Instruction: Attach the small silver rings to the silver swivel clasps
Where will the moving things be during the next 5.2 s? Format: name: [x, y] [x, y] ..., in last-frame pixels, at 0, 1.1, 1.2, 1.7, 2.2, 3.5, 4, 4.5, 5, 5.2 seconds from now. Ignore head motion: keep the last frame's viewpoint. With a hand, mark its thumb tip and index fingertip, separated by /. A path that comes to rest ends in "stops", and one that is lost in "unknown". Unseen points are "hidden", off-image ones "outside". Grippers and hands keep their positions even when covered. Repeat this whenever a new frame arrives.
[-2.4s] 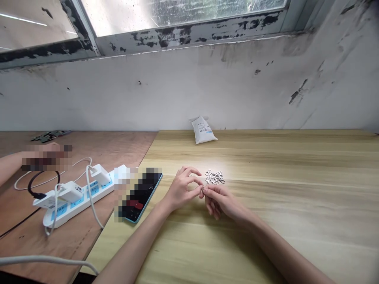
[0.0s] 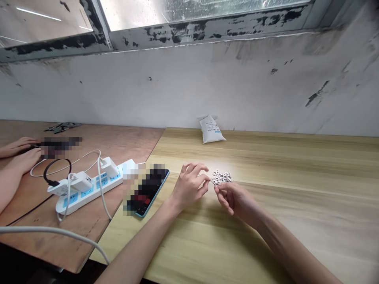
left hand: [209, 181]/[210, 182] [207, 182]/[208, 185] [207, 182]/[209, 184] [204, 182]/[204, 183] [203, 188]/[200, 185] [206, 180]/[210, 180] [207, 181]/[207, 181] unknown
right hand: [218, 185]/[216, 193] [214, 183]/[219, 196] [214, 184]/[218, 195] [218, 181]/[219, 194] [217, 183]/[215, 191] [215, 185]/[213, 191] [215, 184]/[213, 186] [219, 183]/[216, 183] stops

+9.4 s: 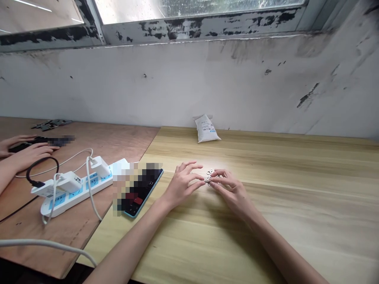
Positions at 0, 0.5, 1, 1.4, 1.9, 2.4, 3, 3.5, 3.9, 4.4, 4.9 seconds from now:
silver swivel clasp: [209, 181] [210, 182] [209, 183] [210, 181] [209, 182] [213, 180] [218, 207] stops
small silver ring: [205, 181] [206, 182] [206, 184] [207, 183] [207, 184] [210, 192] [214, 203] stops
left hand: [204, 182]/[205, 182] [205, 184]/[205, 184] [208, 190]/[207, 186] [208, 188]/[209, 184] [208, 188]/[207, 185] [207, 196]/[204, 193] [187, 180]/[186, 179] [196, 179]/[195, 180] [194, 177]/[195, 178] [199, 176]/[198, 178] [202, 178]/[202, 175]

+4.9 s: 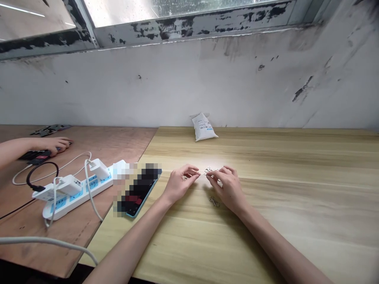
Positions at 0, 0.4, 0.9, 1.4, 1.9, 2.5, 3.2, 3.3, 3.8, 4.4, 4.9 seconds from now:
silver swivel clasp: [207, 174] [205, 175] [203, 177] [206, 179] [204, 181] [206, 180] [201, 181] [200, 174] [202, 184] [204, 186] [205, 195]
small silver ring: [200, 174] [201, 176] [201, 179] [204, 182] [202, 183] [204, 182] [197, 181] [198, 180] [200, 184] [200, 185] [199, 197]
left hand: [200, 175]/[200, 172] [202, 179]/[200, 176] [202, 180]/[200, 177] [207, 185]/[205, 183] [205, 184]/[201, 181] [206, 182]/[204, 184] [197, 179]/[197, 184] [196, 179]/[196, 182] [201, 183]/[202, 183] [199, 182]/[199, 186] [185, 183]/[183, 181]
right hand: [209, 176]/[207, 177] [211, 176]/[207, 176] [207, 178]/[204, 179] [209, 179]/[204, 182] [208, 180]/[205, 184] [209, 179]/[207, 184] [208, 177]/[209, 186] [208, 177]/[209, 184] [205, 183]/[202, 185] [208, 186]/[203, 191] [216, 177]/[220, 180]

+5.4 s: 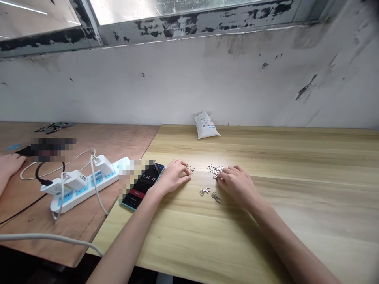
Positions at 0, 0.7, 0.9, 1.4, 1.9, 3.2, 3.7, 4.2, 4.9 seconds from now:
silver swivel clasp: [216, 177] [210, 187] [212, 185] [216, 183] [212, 179] [202, 182] [206, 180] [205, 178] [207, 175]
small silver ring: [191, 170] [198, 172] [198, 171] [197, 172] [198, 171] [200, 182] [204, 176] [203, 175] [202, 173]
left hand: [190, 177]/[189, 176] [198, 174]/[200, 176] [196, 173]/[199, 175] [196, 173]/[200, 173] [197, 173]/[200, 173] [206, 184]/[199, 187] [204, 177]/[206, 177] [204, 175]/[205, 176] [201, 173]/[202, 174]
right hand: [220, 176]/[220, 183] [213, 189]/[211, 191] [216, 185]/[212, 190] [221, 184]/[219, 190] [216, 180]/[211, 181] [206, 183]/[201, 185] [206, 179]/[203, 179] [206, 178]/[202, 179] [211, 177]/[203, 175]

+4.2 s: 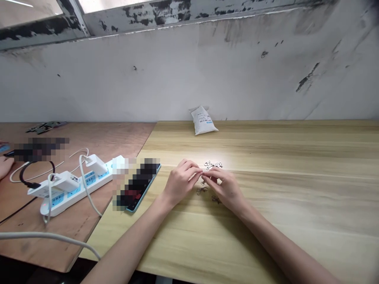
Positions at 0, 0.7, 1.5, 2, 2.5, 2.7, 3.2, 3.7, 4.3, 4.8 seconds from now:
silver swivel clasp: [203, 176] [205, 172] [207, 170] [207, 169] [206, 170] [206, 170] [205, 174] [205, 172] [207, 170] [206, 180]
left hand: [201, 173]/[203, 173] [199, 171]/[200, 172] [201, 173]/[200, 174] [202, 173]/[200, 174] [202, 173]/[200, 174] [201, 173]/[200, 175] [202, 175]/[200, 174] [201, 174]/[201, 174] [198, 172]/[198, 173] [200, 178]/[199, 182]
right hand: [204, 176]/[200, 177] [210, 174]/[201, 172] [212, 169]/[210, 172] [211, 170]/[210, 173] [211, 170]/[209, 173] [213, 170]/[208, 173] [209, 173]/[206, 176] [210, 173]/[206, 174] [210, 170]/[208, 173] [208, 179]/[210, 187]

